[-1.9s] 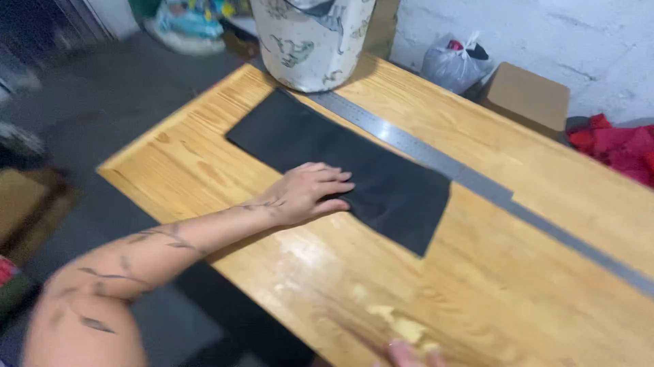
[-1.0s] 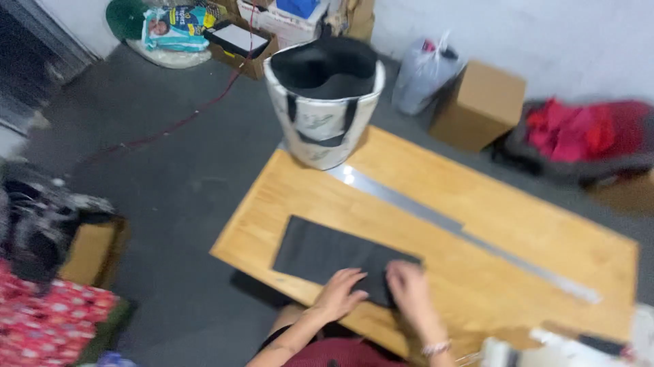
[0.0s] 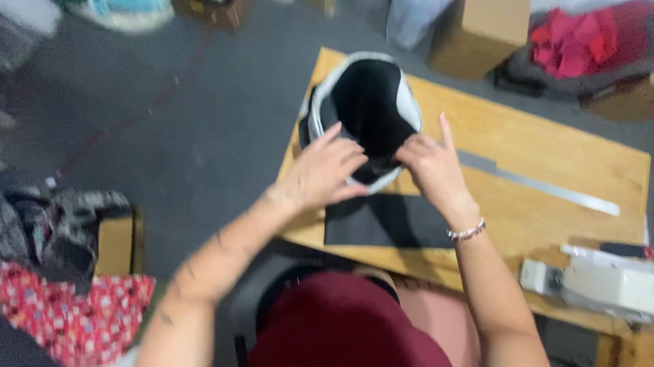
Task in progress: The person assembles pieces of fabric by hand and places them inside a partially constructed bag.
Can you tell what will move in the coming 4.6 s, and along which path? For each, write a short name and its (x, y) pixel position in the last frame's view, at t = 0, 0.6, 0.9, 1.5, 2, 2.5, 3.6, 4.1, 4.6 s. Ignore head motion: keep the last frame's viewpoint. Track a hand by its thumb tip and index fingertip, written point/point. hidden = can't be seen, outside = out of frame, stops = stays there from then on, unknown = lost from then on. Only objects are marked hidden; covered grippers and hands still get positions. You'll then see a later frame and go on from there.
white dinosaur-print bag with black lining: (363, 122) (366, 153) (370, 153) (366, 147) (371, 150) (367, 151) (352, 144) (442, 144) (418, 168)
left hand: (368, 191)/(362, 162) (328, 162)/(320, 164) (314, 164)/(323, 160) (351, 108)/(350, 113) (367, 121)/(377, 101) (359, 200)/(358, 195) (376, 230)/(368, 224) (440, 224)/(439, 238) (403, 230)/(408, 216)
right hand: (401, 158)/(399, 158) (407, 200)/(418, 186) (406, 219)/(413, 205) (362, 222)/(333, 201) (362, 226)/(374, 190) (389, 217)/(393, 211) (389, 231)/(397, 218) (475, 241)/(477, 243) (422, 233)/(437, 212)

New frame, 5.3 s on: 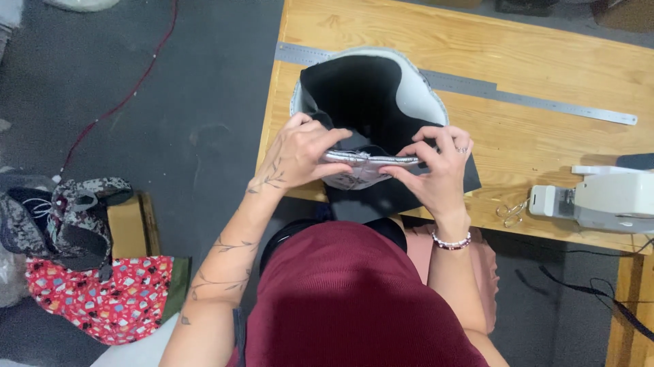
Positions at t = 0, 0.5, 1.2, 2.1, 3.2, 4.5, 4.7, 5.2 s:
left hand: (354, 170)/(346, 138) (368, 200)/(368, 169) (361, 178)/(349, 166) (359, 179)/(349, 165) (358, 178)/(348, 166) (358, 177)/(348, 165) (359, 179)/(352, 159) (358, 180)/(355, 175)
right hand: (381, 166)/(401, 155) (365, 203)/(385, 145) (383, 178)/(390, 168) (383, 175)/(390, 165) (381, 175)/(389, 165) (382, 174)/(388, 164) (381, 175)/(387, 163) (385, 174)/(380, 172)

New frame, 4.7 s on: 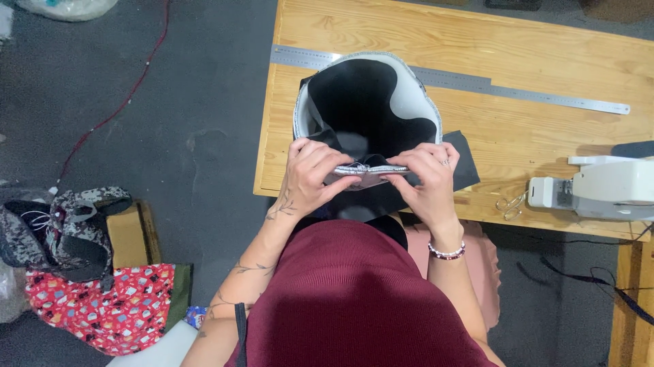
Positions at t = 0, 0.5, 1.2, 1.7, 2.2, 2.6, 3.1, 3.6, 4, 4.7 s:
white dinosaur-print bag with black lining: (368, 119) (367, 118) (367, 119) (364, 114) (355, 85) (356, 71) stops
black fabric band: (380, 199) (380, 199) (380, 199) (380, 199) (406, 179) (402, 170) (456, 151) (393, 186) (390, 182) (424, 185)
left hand: (359, 177)/(352, 157) (359, 178)/(355, 173) (359, 178)/(355, 168) (356, 174)/(352, 166) (373, 133)/(375, 143) (366, 130)/(361, 126) (380, 196)/(380, 184) (380, 230)/(378, 163) (352, 193)/(363, 182) (345, 187)/(349, 178)
right hand: (381, 172)/(387, 159) (385, 170)/(380, 169) (385, 169)/(382, 167) (428, 163)/(434, 163) (415, 193)/(448, 190) (428, 184)/(447, 186) (459, 170)/(472, 173) (366, 223)/(380, 219) (435, 180)/(433, 188) (490, 178)/(508, 204)

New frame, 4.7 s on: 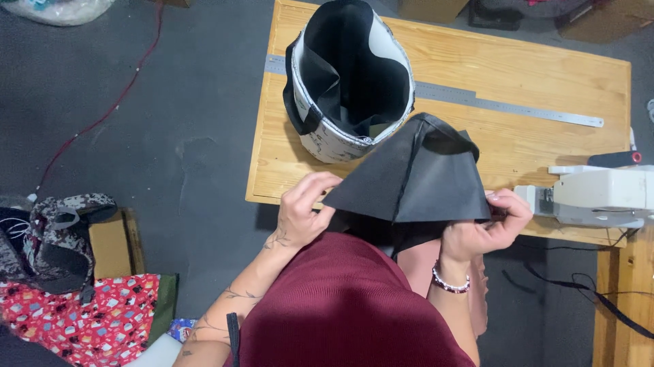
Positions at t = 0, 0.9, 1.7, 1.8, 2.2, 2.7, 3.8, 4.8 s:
black fabric band: (414, 183) (396, 201) (380, 213) (380, 217) (390, 225) (392, 242) (410, 215) (428, 205)
left hand: (336, 193)/(340, 183) (371, 230)/(362, 170) (327, 176)/(338, 183) (332, 181)/(341, 180) (349, 224)/(364, 211) (347, 231)/(356, 186) (330, 195)/(333, 175) (338, 198)/(337, 185)
right hand: (474, 184)/(491, 209) (405, 218)/(414, 215) (407, 227)/(416, 228) (410, 233)/(421, 233) (422, 218)/(439, 215) (441, 195)/(464, 196) (497, 177)/(498, 181) (509, 212)/(501, 198)

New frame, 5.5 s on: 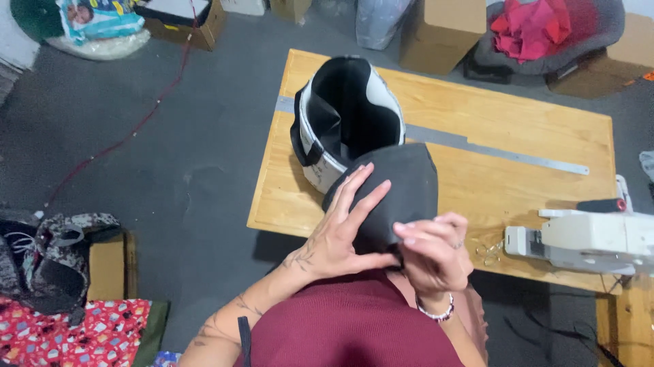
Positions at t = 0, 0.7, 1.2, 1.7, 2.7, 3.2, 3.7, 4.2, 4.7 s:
black fabric band: (393, 196) (363, 179) (385, 157) (352, 119) (485, 158) (532, 240) outside outside outside
left hand: (391, 257)/(389, 184) (293, 205)/(309, 167) (303, 165)/(314, 135) (290, 39)/(295, 13) (508, 165)/(522, 118) (541, 237)/(550, 241) outside outside outside
right hand: (396, 234)/(404, 247) (443, 215)/(447, 176) (469, 143)/(475, 128) (441, 65)/(440, 54) (433, 191)/(454, 169) (472, 253)/(487, 240) outside outside outside

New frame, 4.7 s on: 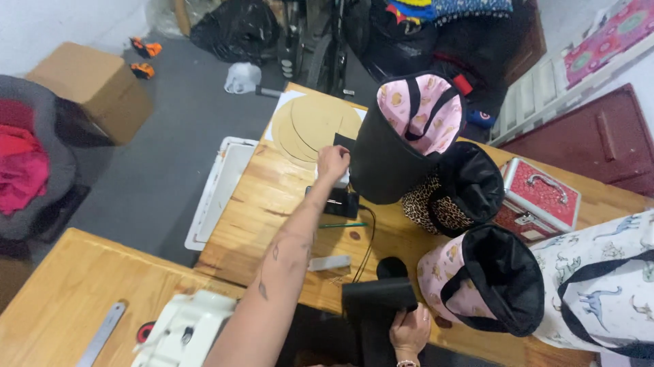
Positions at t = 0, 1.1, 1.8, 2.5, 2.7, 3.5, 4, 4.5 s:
black fabric band: (376, 311) (369, 308) (373, 303) outside outside hidden hidden hidden
black fabric band: (345, 145) (349, 130) (322, 149) outside hidden hidden hidden hidden
left hand: (346, 153)/(348, 153) (346, 143)/(345, 143) (320, 172)/(303, 185) outside unknown
right hand: (403, 308)/(410, 307) (396, 305)/(402, 314) (395, 302)/(403, 310) outside outside unknown

